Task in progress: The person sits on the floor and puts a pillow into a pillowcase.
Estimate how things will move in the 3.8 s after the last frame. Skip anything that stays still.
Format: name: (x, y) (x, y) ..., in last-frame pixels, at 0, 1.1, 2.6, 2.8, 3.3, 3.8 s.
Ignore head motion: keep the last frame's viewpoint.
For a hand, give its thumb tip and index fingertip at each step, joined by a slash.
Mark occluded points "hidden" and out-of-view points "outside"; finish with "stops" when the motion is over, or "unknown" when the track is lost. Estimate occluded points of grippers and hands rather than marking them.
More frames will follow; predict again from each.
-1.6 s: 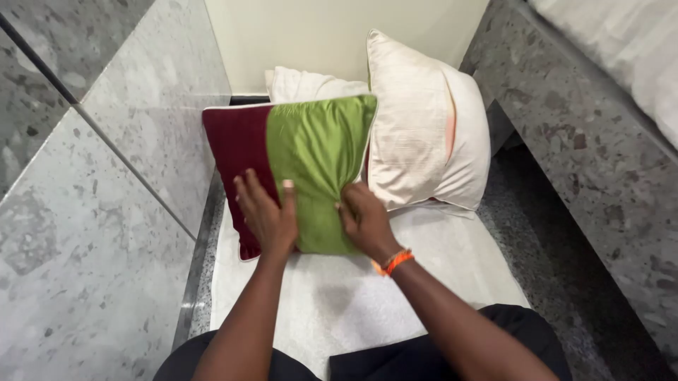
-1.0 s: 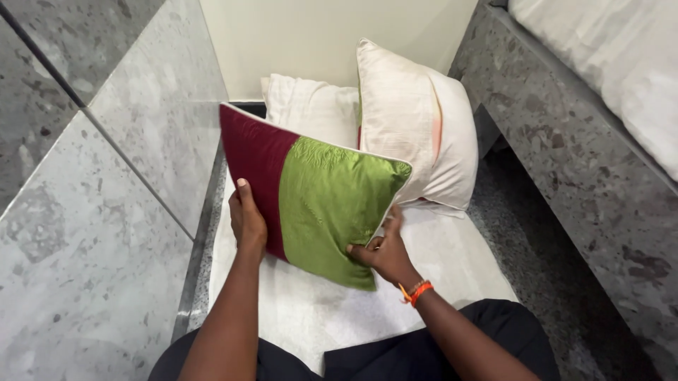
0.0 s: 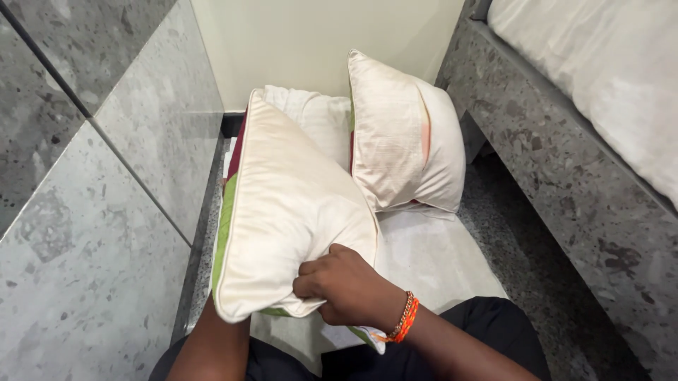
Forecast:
green and maroon cushion with cream back: (295, 217) (323, 193) (353, 220) (353, 222) (351, 225) (348, 221)
left hand: (224, 174)/(265, 162) (231, 201)/(265, 182) (332, 240)/(315, 219) (353, 271)/(339, 263) (353, 286)/(345, 272) (381, 286)/(366, 255)
right hand: (330, 308)/(317, 302) (270, 264)/(264, 262) (362, 294)/(351, 283) (360, 298)/(354, 285) (416, 261)/(426, 261) (419, 255)/(416, 260)

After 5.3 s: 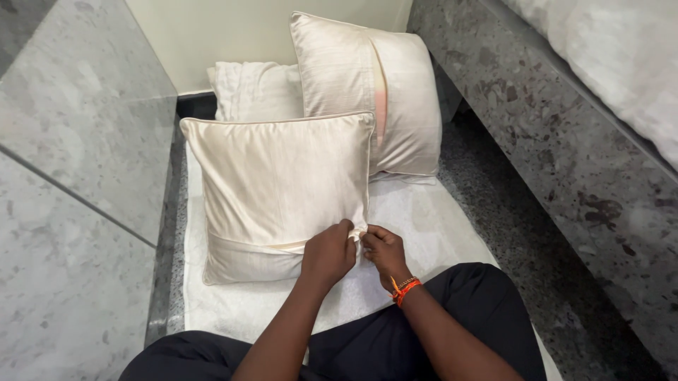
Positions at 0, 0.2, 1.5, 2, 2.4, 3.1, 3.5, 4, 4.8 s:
left hand: (353, 240)/(351, 229) (356, 238)/(348, 232) (358, 232)/(350, 237) (358, 228)/(350, 236) (356, 230)/(348, 235) (347, 231)/(344, 232) (347, 230)/(343, 234) (348, 226)/(344, 232) (356, 231)/(345, 230)

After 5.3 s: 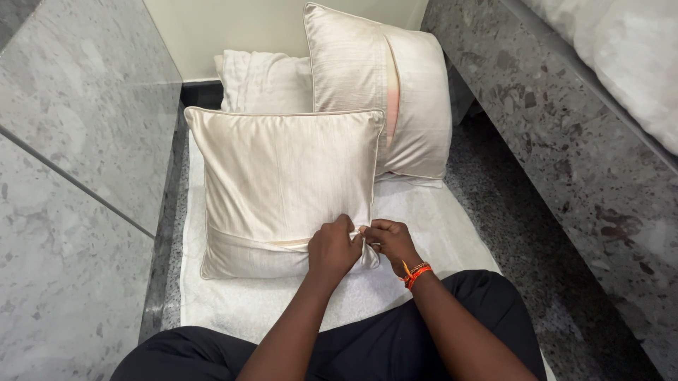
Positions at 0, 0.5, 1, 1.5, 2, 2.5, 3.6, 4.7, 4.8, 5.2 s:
left hand: (362, 235)/(349, 232) (360, 232)/(348, 238) (351, 232)/(346, 237) (351, 229)/(344, 233) (350, 230)/(345, 234) (347, 229)/(341, 232) (352, 228)/(347, 233) (343, 231)/(339, 235) stops
right hand: (363, 229)/(364, 234) (362, 230)/(364, 237) (363, 228)/(366, 236) (358, 226)/(359, 217) (358, 229)/(364, 227) (363, 227)/(365, 221) (369, 224)/(373, 217) (369, 227)/(375, 223) (367, 226)/(377, 217) (349, 244)/(349, 232)

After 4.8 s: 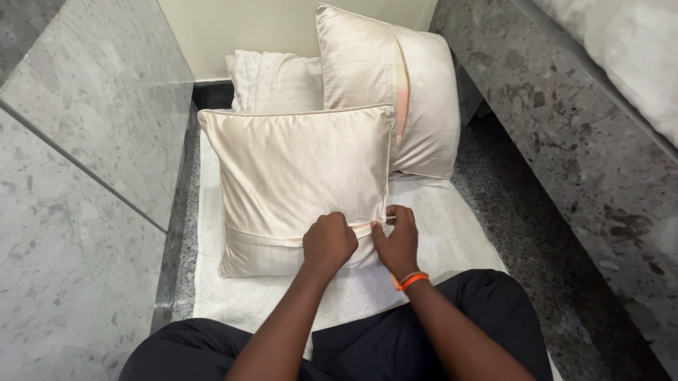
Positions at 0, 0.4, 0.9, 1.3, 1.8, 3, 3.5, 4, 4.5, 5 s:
left hand: (346, 229)/(342, 233) (346, 228)/(340, 232) (339, 231)/(336, 233) (340, 234)/(335, 235) (336, 233)/(332, 235) (336, 235)/(326, 235) (326, 237)/(320, 236) (326, 237)/(320, 235) (313, 250)/(313, 242) (314, 244)/(314, 240)
right hand: (373, 224)/(382, 215) (354, 242)/(355, 230) (357, 240)/(358, 235) (353, 249)/(352, 232) (354, 247)/(357, 237) (346, 235)/(352, 235) (347, 237)/(354, 238) (350, 233)/(356, 238) stops

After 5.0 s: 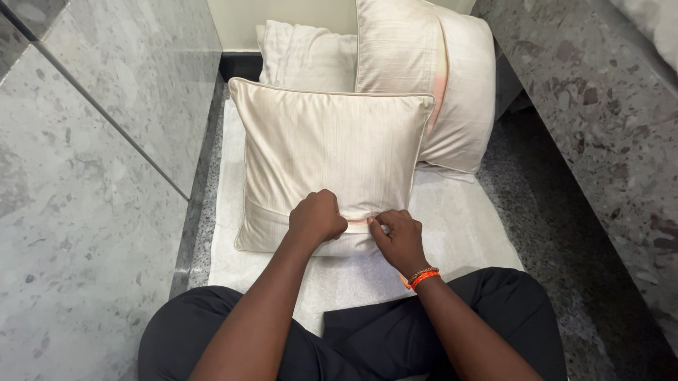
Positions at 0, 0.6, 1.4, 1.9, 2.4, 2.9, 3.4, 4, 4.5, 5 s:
left hand: (332, 228)/(333, 224) (326, 232)/(326, 227) (326, 229)/(327, 231) (313, 224)/(316, 231) (310, 222)/(316, 229) (308, 222)/(313, 228) (305, 222)/(310, 230) (308, 221)/(311, 227) (313, 223)/(317, 227) (310, 224)/(312, 230)
right hand: (371, 221)/(374, 226) (370, 221)/(376, 227) (371, 222)/(375, 227) (374, 221)/(380, 226) (375, 223)/(380, 229) (375, 223)/(379, 229) (370, 227)/(374, 228) (362, 235)/(364, 224) (381, 224)/(380, 215) (352, 240)/(359, 220)

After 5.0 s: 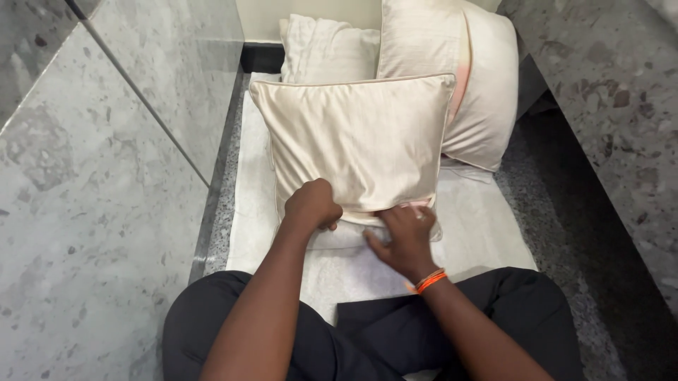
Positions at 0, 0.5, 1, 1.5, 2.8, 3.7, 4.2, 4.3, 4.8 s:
left hand: (328, 216)/(330, 221) (326, 215)/(328, 223) (322, 215)/(324, 221) (317, 214)/(321, 222) (305, 219)/(308, 228) (299, 220)/(303, 227) (296, 220)/(301, 227) (295, 219)/(301, 227) (291, 222)/(295, 225)
right hand: (368, 234)/(377, 215) (362, 238)/(354, 226) (355, 245)/(351, 227) (360, 243)/(350, 230) (357, 246)/(346, 237) (345, 245)/(334, 236) stops

